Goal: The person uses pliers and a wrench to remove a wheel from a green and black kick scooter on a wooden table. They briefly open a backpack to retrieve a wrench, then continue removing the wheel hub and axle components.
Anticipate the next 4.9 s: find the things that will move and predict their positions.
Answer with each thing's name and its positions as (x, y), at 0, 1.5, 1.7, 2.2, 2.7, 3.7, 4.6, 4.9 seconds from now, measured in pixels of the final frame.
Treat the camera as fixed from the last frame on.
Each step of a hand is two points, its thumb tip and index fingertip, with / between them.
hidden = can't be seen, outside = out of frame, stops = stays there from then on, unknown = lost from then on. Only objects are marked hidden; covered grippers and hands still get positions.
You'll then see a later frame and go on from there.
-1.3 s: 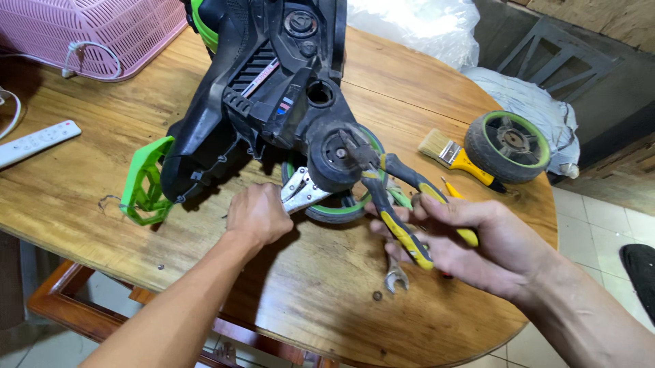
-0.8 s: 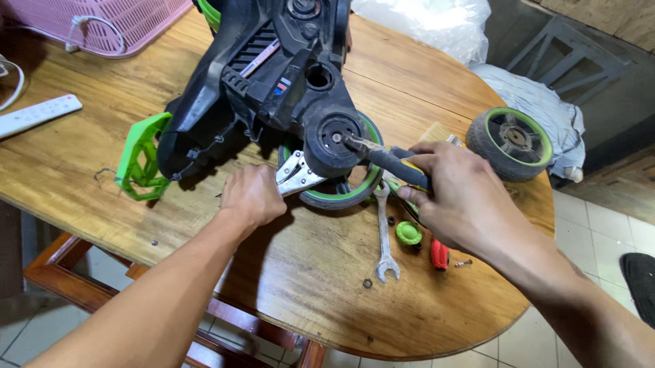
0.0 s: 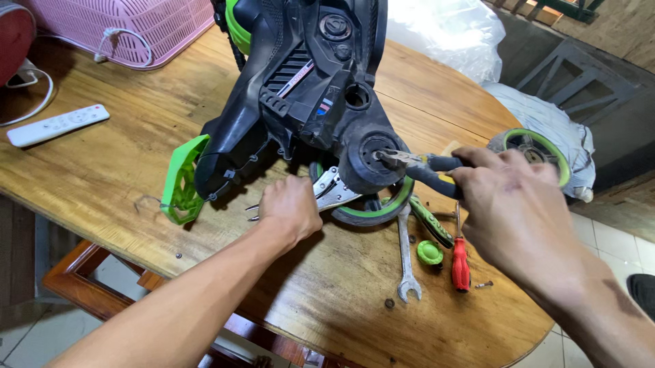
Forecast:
yellow and black handled pliers: (428, 168) (423, 146) (426, 142) (441, 139) (456, 159) (412, 220) (391, 242) (391, 242)
silver locking pliers: (323, 194) (316, 180) (316, 175) (320, 188) (326, 213) (317, 215) (343, 237) (351, 240)
left hand: (300, 214)/(298, 207) (293, 188)/(293, 181) (292, 190)/(292, 180) (304, 206)/(297, 190) (315, 240)/(306, 228) (310, 214)/(308, 216) (325, 206)/(320, 223) (327, 199)/(320, 213)
right hand: (472, 205)/(453, 181) (478, 156)/(465, 148) (489, 155)/(475, 140) (513, 158)/(504, 144) (486, 194)/(475, 190) (399, 238)/(414, 231) (349, 235)/(341, 257) (340, 235)/(335, 253)

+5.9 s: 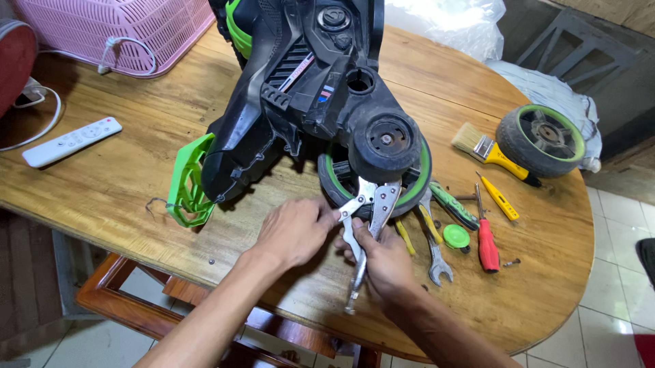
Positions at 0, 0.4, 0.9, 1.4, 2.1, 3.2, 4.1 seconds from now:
black and green toy scooter: (305, 84) (304, 85) (300, 85) (317, 76) (329, 73) (325, 77) (321, 71)
silver locking pliers: (366, 225) (358, 228) (329, 238) (363, 212) (377, 228) (455, 229) (468, 231)
left hand: (336, 214)/(326, 220) (365, 189)/(322, 147) (397, 184)/(336, 153) (379, 164)/(344, 143) (391, 147)/(358, 141) (399, 182)/(400, 171) (391, 153)/(388, 151)
right hand: (356, 221)/(347, 227) (343, 226)/(348, 225) (349, 219)/(332, 213) (374, 191)/(357, 193) (397, 218)/(373, 228) (454, 220)/(446, 228) (462, 126)/(463, 125)

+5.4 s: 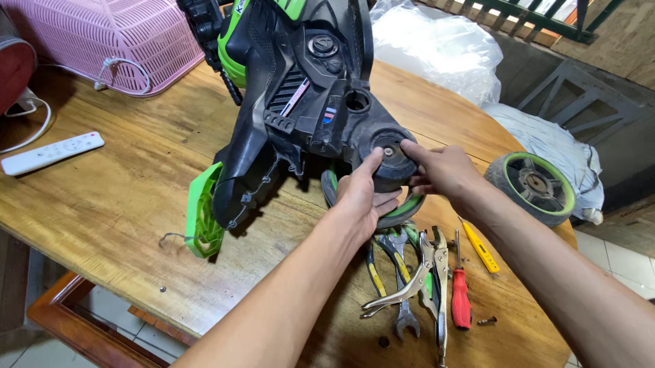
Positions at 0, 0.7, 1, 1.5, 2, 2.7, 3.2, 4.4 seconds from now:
black and green toy scooter: (307, 106) (298, 89) (297, 86) (299, 84) (289, 70) (248, 32) (210, 30) (250, 54)
left hand: (378, 150)/(386, 165) (308, 177)/(302, 169) (328, 194)/(343, 188) (336, 181)/(358, 173) (327, 175)/(340, 169) (305, 133)/(316, 133) (277, 77)/(299, 85) (346, 56)/outside
right hand: (405, 146)/(408, 169) (417, 97)/(404, 140) (424, 104)/(401, 133) (408, 150)/(414, 124) (410, 145)/(416, 123) (424, 90)/(376, 96) (364, 83)/(344, 82) (353, 118)/(333, 110)

